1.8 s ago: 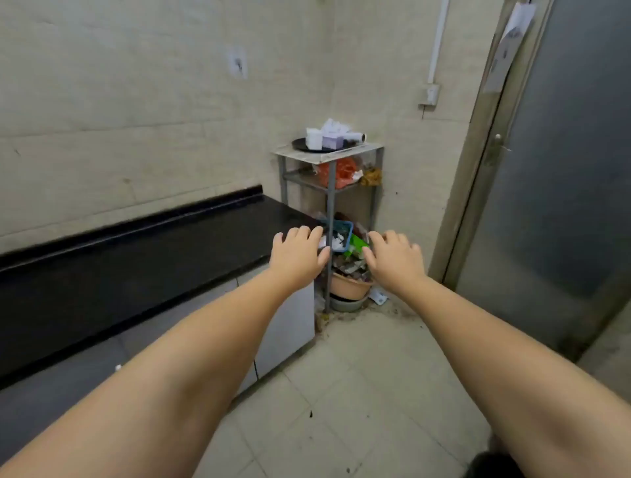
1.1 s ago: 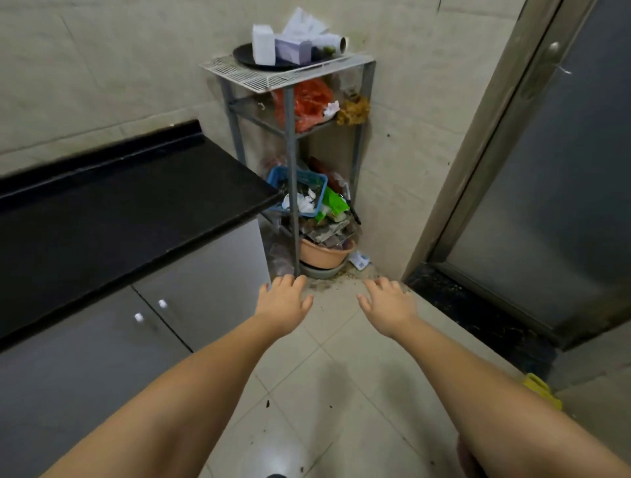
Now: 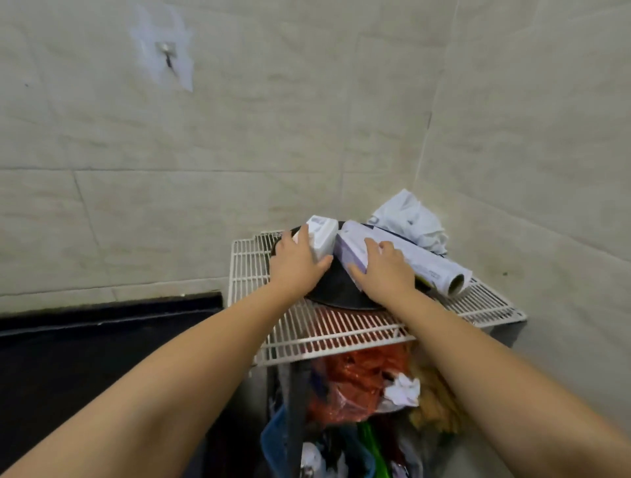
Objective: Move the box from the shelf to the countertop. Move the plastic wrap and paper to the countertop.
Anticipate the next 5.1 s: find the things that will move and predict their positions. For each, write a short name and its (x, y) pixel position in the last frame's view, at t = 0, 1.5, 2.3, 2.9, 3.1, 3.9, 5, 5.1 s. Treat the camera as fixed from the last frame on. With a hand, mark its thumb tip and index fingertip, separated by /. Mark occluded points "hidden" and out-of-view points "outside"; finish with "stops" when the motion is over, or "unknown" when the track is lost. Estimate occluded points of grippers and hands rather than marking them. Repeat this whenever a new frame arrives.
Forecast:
full white tissue pack: (315, 238) (80, 448) (122, 453) stops
long lavender cardboard box: (355, 250) (129, 425) hidden hidden hidden (87, 450) (45, 382) outside
thick plastic wrap roll: (414, 260) (414, 260) (414, 260) (359, 270) (341, 246) outside outside outside
white paper sheet with printed back: (422, 252) (422, 252) (422, 252) (416, 249) (399, 239) outside outside outside
left hand: (329, 256)/(306, 227) outside/(1, 466) (285, 240)/(282, 215) (335, 273)/(344, 250) (318, 252)/(320, 223) outside outside outside
right hand: (351, 263)/(367, 241) (127, 468)/(146, 414) (389, 227)/(400, 222) (414, 242)/(413, 243) (398, 215)/(402, 214) (92, 254)/(95, 249) (57, 373)/(70, 331) outside

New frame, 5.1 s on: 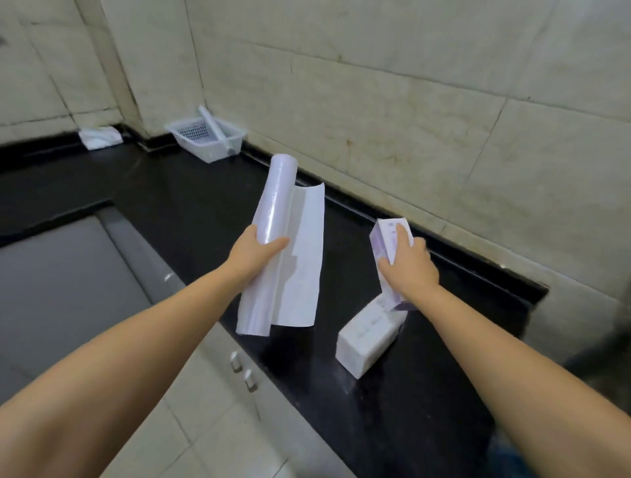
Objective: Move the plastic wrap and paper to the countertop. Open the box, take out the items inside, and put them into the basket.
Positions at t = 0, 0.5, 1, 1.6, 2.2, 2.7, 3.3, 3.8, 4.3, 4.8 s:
long lavender cardboard box: (393, 262) (185, 192) (194, 163) (214, 177) (208, 162) (192, 143) (185, 121) (184, 120) (181, 110) (182, 108)
thick plastic wrap roll: (268, 244) (98, 201) (156, 168) (190, 175) (186, 168) (178, 169) (169, 170) stops
white paper sheet with printed back: (298, 256) (128, 207) (154, 189) (189, 181) (176, 172) stops
left hand: (289, 238)/(273, 228) (116, 190)/(108, 182) (155, 177)/(156, 160) (184, 181)/(193, 170) (196, 171)/(204, 158) (204, 134)/(216, 132) (196, 127)/(205, 119) (193, 133)/(205, 118) (185, 121)/(200, 106) (182, 116)/(197, 101)
right hand: (382, 253)/(399, 224) (197, 193)/(214, 169) (198, 166)/(212, 153) (214, 175)/(230, 170) (209, 163)/(228, 152) (202, 134)/(219, 127) (202, 119)/(216, 124) (195, 123)/(206, 123) (191, 117)/(200, 99) (197, 104)/(210, 98)

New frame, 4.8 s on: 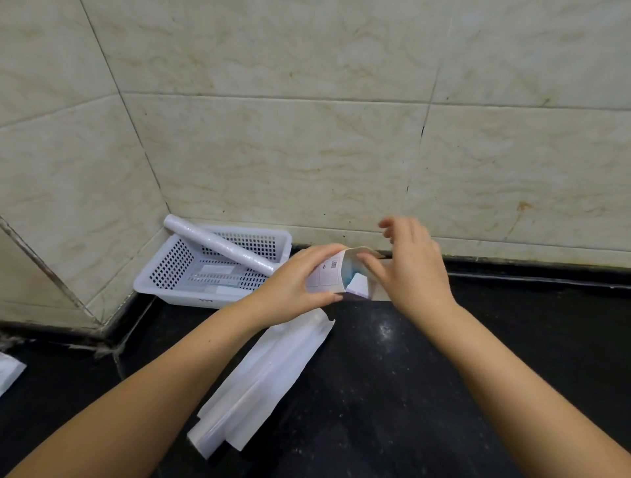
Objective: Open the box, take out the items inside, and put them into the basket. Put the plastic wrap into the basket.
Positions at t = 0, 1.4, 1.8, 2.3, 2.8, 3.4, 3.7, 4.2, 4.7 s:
long lavender cardboard box: (333, 275) (335, 264) (337, 280) (332, 299) (349, 387) stops
thick plastic wrap roll: (256, 384) (256, 384) (256, 384) (256, 384) (256, 384) (256, 384) (256, 384) (256, 384) (266, 368)
bundle of clear bags with blue zip strips: (355, 280) hidden (396, 282) (400, 297) (436, 288) (277, 286) (229, 264) (219, 289) (223, 290)
left hand: (344, 293)/(348, 247) (362, 285)/(380, 254) (371, 296)/(377, 254) (373, 309)/(373, 268) (392, 389)/(370, 340) (263, 286)/(260, 272) (192, 294)/(186, 284) (197, 306)/(186, 288) (246, 360)/(254, 369)
right hand: (360, 254)/(378, 230) (385, 273)/(374, 276) (396, 276)/(402, 286) (418, 287)/(425, 295) (476, 275)/(482, 283) (294, 294)/(287, 272) (232, 261)/(235, 256) (223, 280)/(226, 262) (285, 368)/(259, 347)

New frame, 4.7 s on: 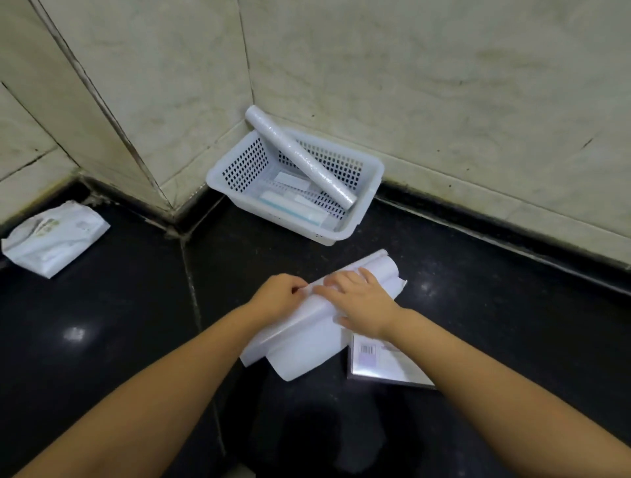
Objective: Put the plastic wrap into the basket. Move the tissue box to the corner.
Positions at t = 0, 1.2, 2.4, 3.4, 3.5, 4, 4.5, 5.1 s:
full white tissue pack: hidden hidden outside outside outside (182, 262) (148, 279) (148, 284)
thick plastic wrap roll: (320, 309) (279, 161) hidden (297, 173) stops
crumpled opened tissue pack: (55, 238) (55, 238) (55, 238) (55, 238) (55, 238) (55, 238) (58, 244) (115, 265)
left hand: (302, 292)/(308, 304) (280, 217)/(271, 217) outside outside (571, 383)/(566, 353) (90, 291)/(90, 272) (33, 270)/(32, 266) (88, 304)/(73, 280)
right hand: (340, 314)/(317, 284) (290, 183)/(300, 168) outside outside outside (155, 269)/(184, 233) (119, 277)/(164, 256) (127, 250)/(135, 238)

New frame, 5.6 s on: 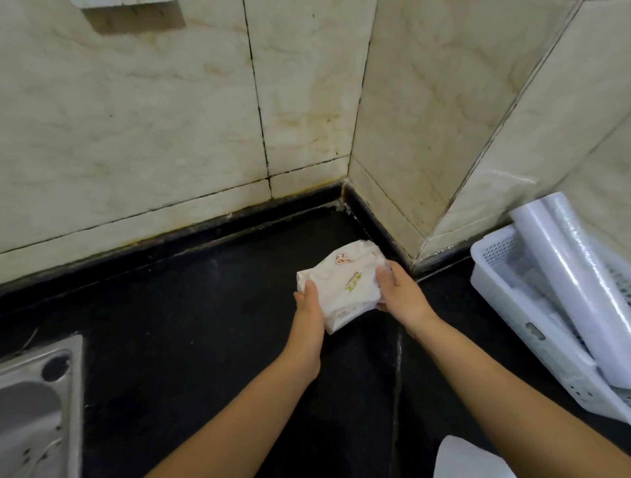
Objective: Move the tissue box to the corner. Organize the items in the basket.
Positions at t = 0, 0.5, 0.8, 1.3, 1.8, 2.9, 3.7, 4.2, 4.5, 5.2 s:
full white tissue pack: (351, 313) (317, 231) (313, 221) stops
thick plastic wrap roll: (577, 293) (577, 293) (577, 293) (577, 293) (577, 293) (577, 293) (576, 276) (612, 253) outside (623, 276)
bundle of clear bags with blue zip strips: hidden hidden hidden (555, 328) (548, 318) (608, 296) (546, 315) stops
thin plastic wrap roll: (594, 269) (594, 269) (594, 269) (594, 269) (594, 269) (594, 269) (594, 269) (594, 269) (595, 274) (574, 279)
crumpled opened tissue pack: (343, 279) (313, 196) stops
left hand: (311, 277)/(312, 282) (281, 183)/(303, 198) (300, 234)/(304, 238) (546, 298)/(554, 307) (517, 286)/(522, 277) (510, 300)/(511, 304) (501, 286)/(540, 287) (538, 291)/(561, 291) (571, 265)/(616, 261) (555, 276)/(589, 269)
right hand: (379, 265)/(371, 264) (344, 190)/(339, 196) (359, 252)/(354, 240) (586, 346)/(565, 340) (543, 344)/(548, 343) (606, 319)/(602, 312) (599, 294)/(605, 281) (607, 293)/(629, 269) outside outside

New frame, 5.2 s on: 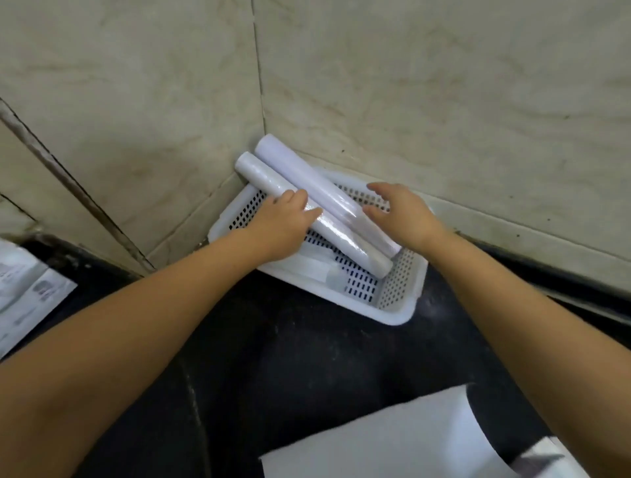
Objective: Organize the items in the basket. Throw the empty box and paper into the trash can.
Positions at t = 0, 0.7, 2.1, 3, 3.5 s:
long lavender cardboard box: (547, 460) outside hidden hidden hidden
thick plastic wrap roll: (328, 197) (354, 227) hidden hidden hidden
white paper sheet with printed back: (385, 442) outside hidden hidden hidden
thin plastic wrap roll: (314, 215) (334, 244) hidden hidden hidden
left hand: (298, 220)/(321, 199) (368, 466)/(369, 445) unknown
right hand: (363, 203)/(368, 180) outside unknown

